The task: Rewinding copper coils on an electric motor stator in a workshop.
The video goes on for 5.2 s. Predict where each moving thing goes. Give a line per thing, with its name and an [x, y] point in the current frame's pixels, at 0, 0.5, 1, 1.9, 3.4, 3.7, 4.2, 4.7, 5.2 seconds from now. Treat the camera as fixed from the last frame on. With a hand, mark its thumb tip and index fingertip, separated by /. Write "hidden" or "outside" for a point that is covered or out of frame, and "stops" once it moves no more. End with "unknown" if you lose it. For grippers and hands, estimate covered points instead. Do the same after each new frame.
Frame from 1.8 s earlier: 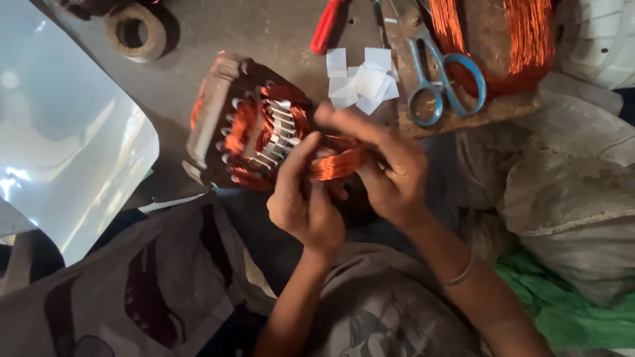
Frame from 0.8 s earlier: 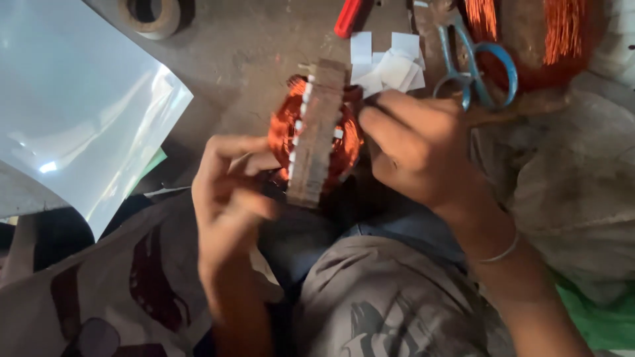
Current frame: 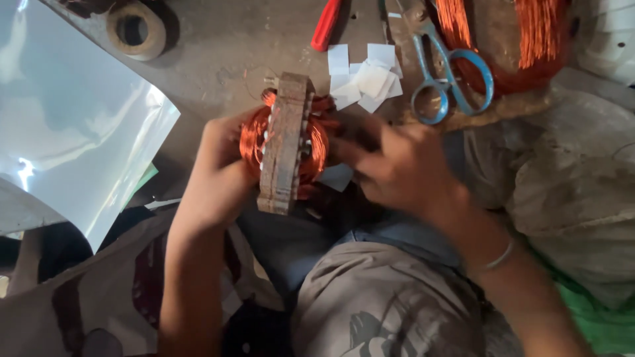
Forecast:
motor stator with copper coils: [286, 143] [279, 145] [282, 146] [278, 147] [280, 147] [276, 145] [276, 138] [274, 138] [271, 143]
white insulation paper strip: hidden hidden hidden hidden hidden hidden [327, 149] [374, 115] hidden
left hand: [288, 146]/[301, 126] [267, 148]/[267, 121] [269, 135]/[259, 129] [277, 134]/[276, 121] [269, 153]/[277, 116] [270, 151]/[272, 121] [271, 149]/[268, 128] [267, 150]/[266, 120] [265, 155]/[263, 125]
right hand: [363, 148]/[317, 135] [354, 160]/[322, 143] [343, 159]/[327, 146] [330, 144]/[328, 146] [325, 153]/[320, 139] [317, 151]/[315, 132] [329, 143]/[342, 146] [384, 134]/[388, 134] [363, 127]/[350, 121]

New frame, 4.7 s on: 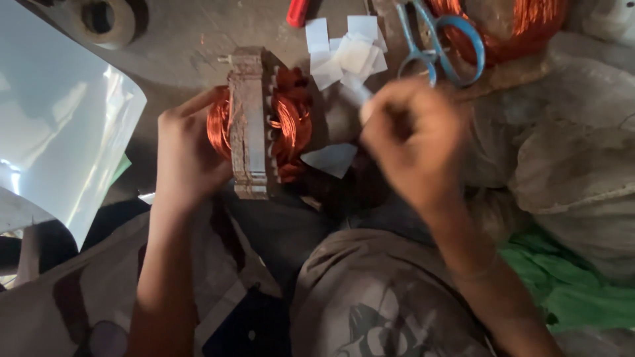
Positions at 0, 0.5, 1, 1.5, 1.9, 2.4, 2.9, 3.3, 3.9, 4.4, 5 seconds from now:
left hand: [249, 136]/[245, 104] [248, 141]/[243, 109] [241, 146]/[243, 107] [248, 134]/[247, 104] [249, 137]/[239, 120] [249, 141]/[249, 117] [247, 135]/[245, 105] [262, 133]/[249, 101] [251, 135]/[242, 119] [256, 130]/[243, 115] [254, 136]/[254, 105]
right hand: [368, 112]/[373, 110] [341, 104]/[327, 97] [301, 129]/[294, 110] [302, 131]/[297, 116] [299, 131]/[289, 108] [311, 147]/[326, 139] [302, 127]/[291, 110] [295, 132]/[294, 118] [299, 125]/[281, 111] [302, 121]/[287, 106] [307, 123]/[295, 106]

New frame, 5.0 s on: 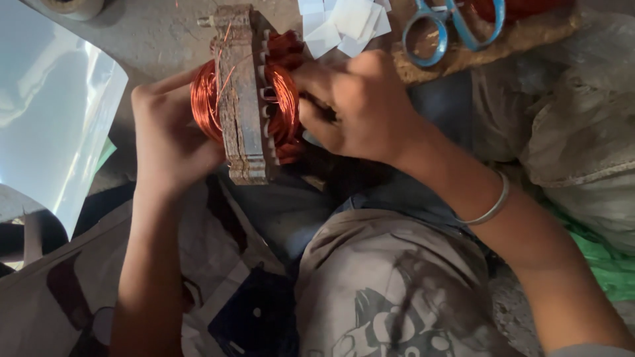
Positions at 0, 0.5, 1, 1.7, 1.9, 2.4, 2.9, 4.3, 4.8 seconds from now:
left hand: [241, 112]/[238, 76] [236, 112]/[228, 95] [234, 113]/[214, 110] [235, 133]/[226, 121] [233, 100]/[224, 102] [240, 107]/[227, 95] [233, 119]/[228, 103] [249, 88]/[238, 68] [255, 84]/[242, 47]
right hand: [298, 96]/[284, 76] [294, 98]/[291, 85] [290, 111]/[273, 68] [303, 105]/[298, 96] [305, 119]/[272, 74] [293, 115]/[274, 85] [299, 104]/[270, 66] [311, 109]/[315, 110] [279, 83]/[289, 60]

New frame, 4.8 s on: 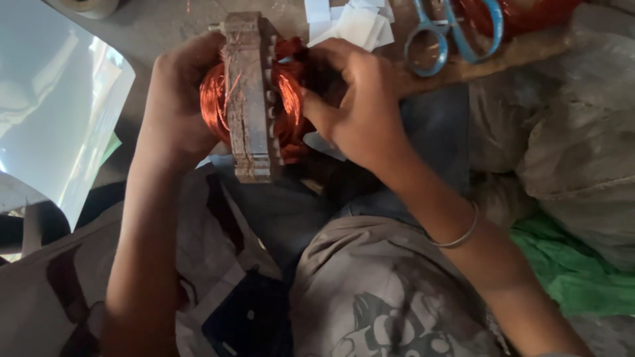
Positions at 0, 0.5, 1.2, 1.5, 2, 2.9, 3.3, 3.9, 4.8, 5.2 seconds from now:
small white insulation paper square: hidden hidden hidden [328, 89] [364, 165] [341, 193] [333, 192] hidden hidden hidden
left hand: [265, 88]/[254, 52] [261, 105]/[256, 70] [269, 100]/[259, 59] [272, 99]/[258, 59] [205, 145]/[184, 145] [329, 202]/[323, 191] [323, 200]/[318, 189] [209, 173]/[206, 176] [280, 95]/[269, 38] [261, 88]/[243, 34]
right hand: [289, 88]/[300, 67] [304, 105]/[316, 82] [363, 67]/[328, 47] [338, 129]/[328, 86] [381, 160]/[370, 149] [345, 198]/[342, 179] [335, 202]/[334, 181] [307, 121]/[310, 115] [327, 151]/[325, 129] [316, 112]/[312, 110]

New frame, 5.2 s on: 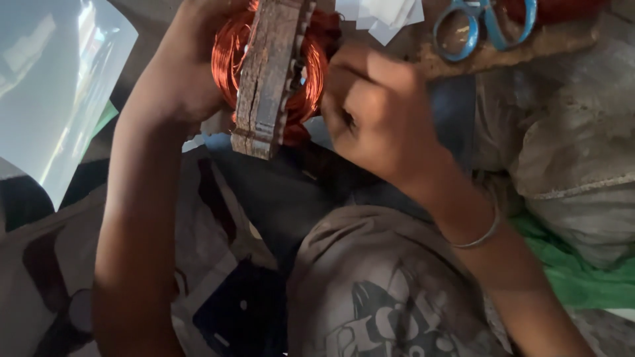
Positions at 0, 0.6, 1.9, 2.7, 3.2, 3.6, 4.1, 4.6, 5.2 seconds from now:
motor stator with copper coils: [270, 71] [278, 81] [282, 82] [274, 75] [275, 75] [274, 73] [277, 76] [271, 72] [268, 74]
left hand: [274, 65]/[259, 5] [299, 71]/[293, 27] [294, 75]/[289, 19] [287, 98]/[288, 13] [294, 83]/[290, 16] [296, 87]/[298, 3] [285, 67]/[289, 18] [273, 91]/[281, 4] [269, 93]/[273, 15]
right hand: [332, 94]/[331, 91] [313, 101]/[306, 80] [313, 104]/[304, 75] [296, 112]/[306, 72] [301, 100]/[311, 72] [337, 86]/[329, 61] [354, 80]/[325, 66] [333, 99]/[332, 95] [323, 94]/[323, 81]

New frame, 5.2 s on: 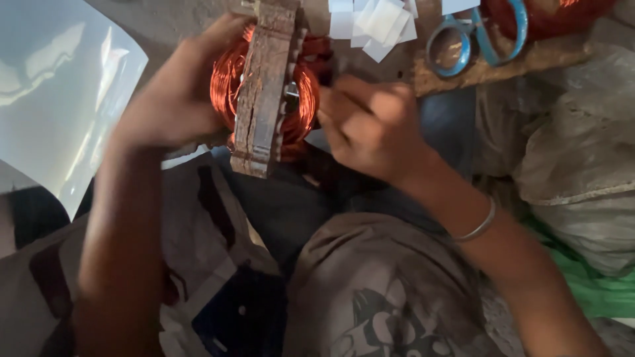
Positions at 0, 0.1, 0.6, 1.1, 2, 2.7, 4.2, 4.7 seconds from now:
motor stator with copper coils: [265, 86] [264, 92] [258, 88] [260, 87] [247, 75] [254, 88] [257, 105] [255, 105]
left hand: [266, 104]/[269, 29] [253, 125]/[271, 27] [249, 108]/[265, 29] [258, 120]/[270, 16] [261, 99]/[259, 18] [273, 90]/[275, 43] [282, 94]/[285, 40] [279, 91]/[284, 35]
right hand: [320, 104]/[319, 92] [315, 105]/[311, 91] [320, 97]/[341, 44] [307, 86]/[318, 65] [306, 102]/[330, 59] [481, 192]/[480, 191] [604, 131]/[595, 143] [563, 137]/[564, 149]

